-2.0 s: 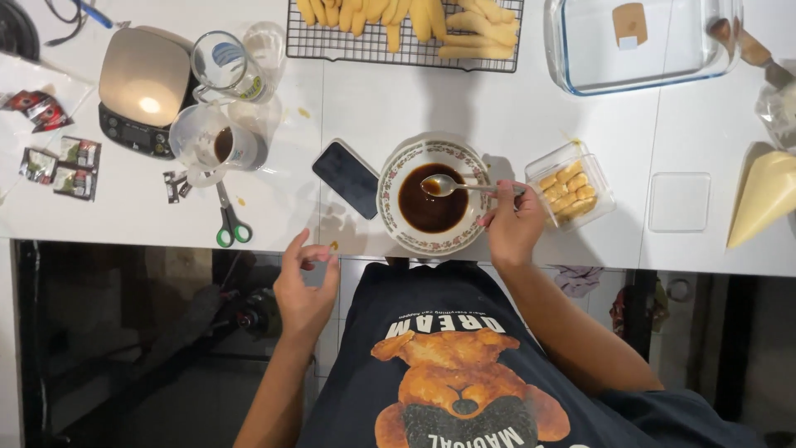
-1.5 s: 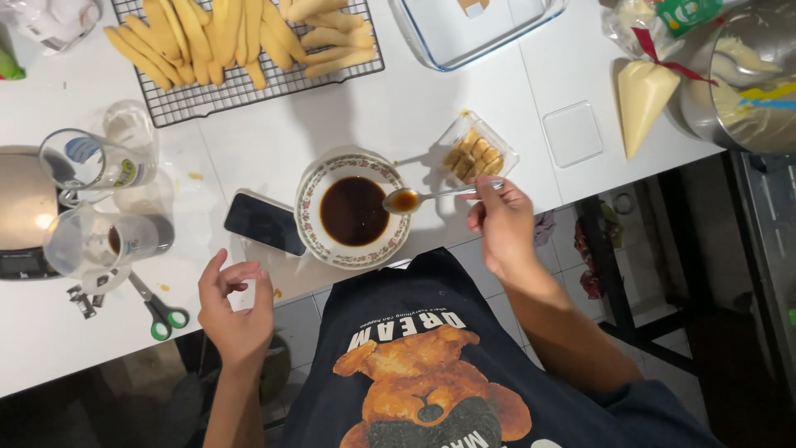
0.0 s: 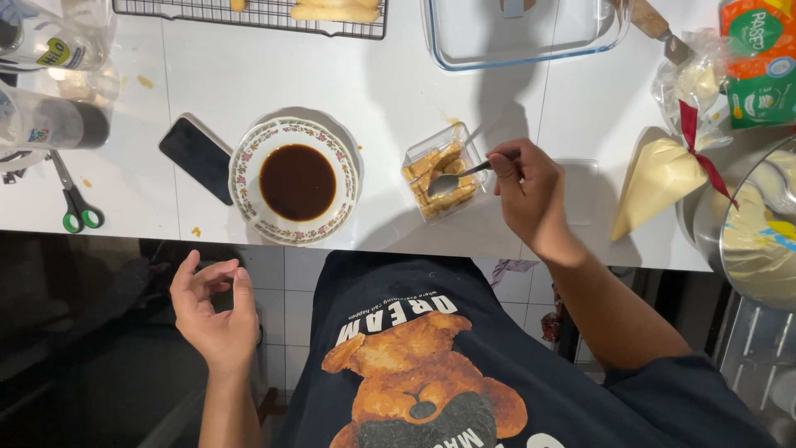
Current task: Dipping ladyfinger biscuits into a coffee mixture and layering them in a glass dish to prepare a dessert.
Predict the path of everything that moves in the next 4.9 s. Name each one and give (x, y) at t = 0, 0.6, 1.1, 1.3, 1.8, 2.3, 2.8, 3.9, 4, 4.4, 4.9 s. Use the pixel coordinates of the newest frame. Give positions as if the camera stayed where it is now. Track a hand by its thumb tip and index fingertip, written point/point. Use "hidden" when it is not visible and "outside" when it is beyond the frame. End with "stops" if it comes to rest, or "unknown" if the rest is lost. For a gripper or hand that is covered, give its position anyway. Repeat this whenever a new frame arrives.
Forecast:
metal spoon: (466, 173) (342, 168) (347, 171) (383, 161) (483, 172) (466, 179) (369, 189) (401, 171) (440, 163) (477, 168) (457, 169)
left hand: (238, 272)/(195, 256) (200, 292)/(150, 276) (191, 294)/(140, 279) (195, 288)/(146, 271) (244, 275)/(202, 256) (257, 288)/(217, 270) (250, 294)/(208, 279) (205, 286)/(161, 271) (211, 284)/(167, 269) (233, 280)/(190, 265) (225, 275)/(180, 258)
right hand: (495, 156)/(492, 163) (354, 147)/(355, 163) (371, 144)/(363, 156) (421, 130)/(413, 140) (524, 142)/(512, 154) (501, 150)/(495, 167) (399, 173)/(393, 177) (443, 155)/(434, 162) (487, 147)/(476, 153) (521, 152)/(511, 158) (506, 152)/(494, 157)

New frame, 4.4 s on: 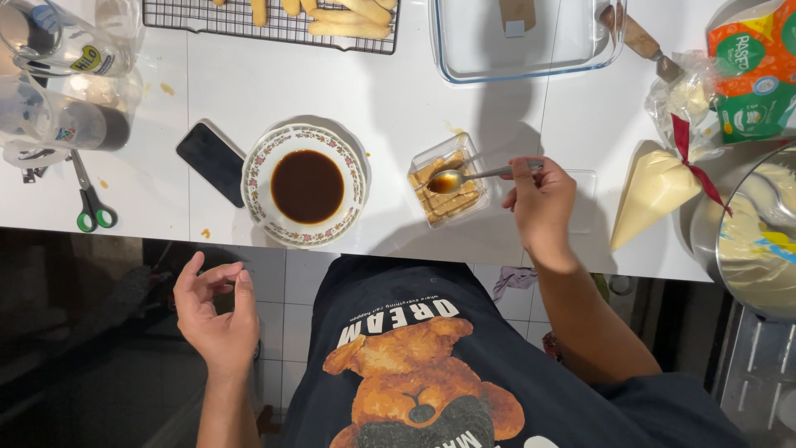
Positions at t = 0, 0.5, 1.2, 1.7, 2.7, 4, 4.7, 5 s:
metal spoon: (478, 175) (458, 175) (323, 166) (328, 159) (328, 159) (328, 159) (328, 159) (323, 167)
small ladyfinger piece: hidden hidden outside outside (425, 181) hidden hidden hidden
left hand: (240, 274)/(200, 257) (233, 269)/(191, 249) (136, 299)/(84, 290) (136, 275)/(77, 269) (170, 266)/(123, 247) (184, 286)/(137, 274) (182, 287)/(135, 272) (170, 294)/(121, 279)
right hand: (520, 159)/(510, 165) (506, 158)/(494, 163) (331, 132)/(339, 129) outside (430, 189)/(443, 183) (431, 187)/(426, 192) (431, 152)/(413, 143) (329, 146)/(332, 114)

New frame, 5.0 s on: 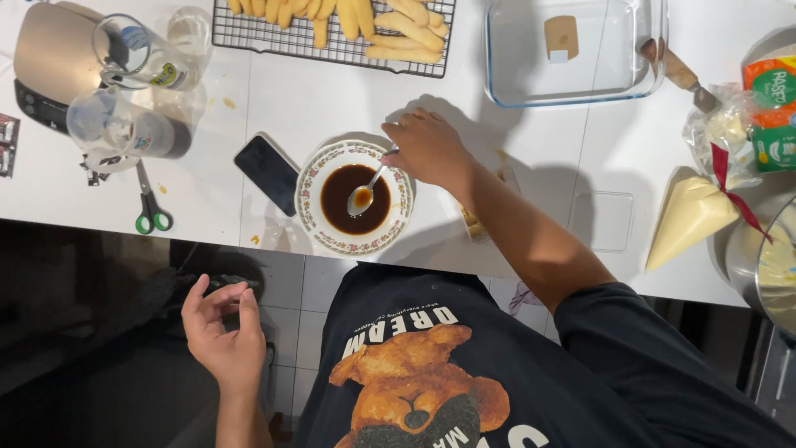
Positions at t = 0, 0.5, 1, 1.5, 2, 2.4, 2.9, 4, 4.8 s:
metal spoon: (374, 179) (373, 168) (405, 160) (522, 172) (513, 176) (512, 178) (388, 161) (374, 177) (374, 177)
ladyfinger biscuit: (364, 14) (364, 14) (364, 14) (364, 14) (364, 14) (364, 14) (364, 14) (364, 14) outside
left hand: (243, 294)/(204, 279) (211, 312)/(168, 300) (228, 295)/(188, 278) (271, 274)/(236, 257) (285, 274)/(251, 256) (279, 278)/(243, 261) (228, 300)/(186, 285) (200, 283)/(159, 269) (166, 332)/(126, 327)
right hand: (385, 160)/(389, 131) (375, 143)/(379, 147) (428, 125)/(424, 130) (562, 144)/(554, 144) (545, 157)/(539, 155) (548, 159)/(541, 160) (407, 135)/(402, 132) (406, 3)/outside (346, 30)/(360, 25)

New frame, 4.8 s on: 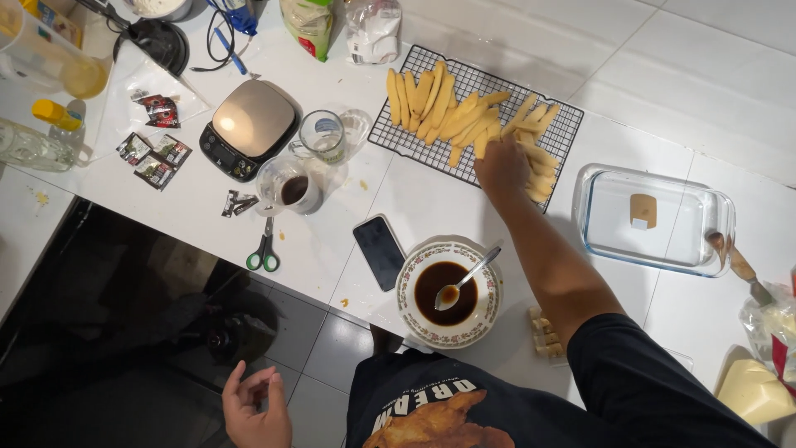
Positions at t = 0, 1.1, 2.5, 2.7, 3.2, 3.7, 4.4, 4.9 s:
ladyfinger biscuit: (481, 142) (495, 115) (490, 133) (494, 131) (489, 122) (489, 232) (452, 320) (539, 360)
ladyfinger biscuit: (494, 131) (505, 126) (509, 138) (512, 133) (530, 130) (507, 120) stops
left hand: (275, 375)/(244, 360) (297, 320)/(276, 293) (478, 136)/(474, 110) (494, 125)/(497, 112) (487, 108)/(484, 99) (483, 221)/(479, 213) (444, 327)/(456, 297) (538, 370)/(542, 332)
right hand: (480, 160)/(492, 161) (525, 95)/(521, 104) (510, 122)/(515, 98) (495, 129)/(525, 92) (520, 126)/(544, 106) (488, 239)/(494, 227) (464, 352)/(477, 329) (587, 417)/(606, 391)

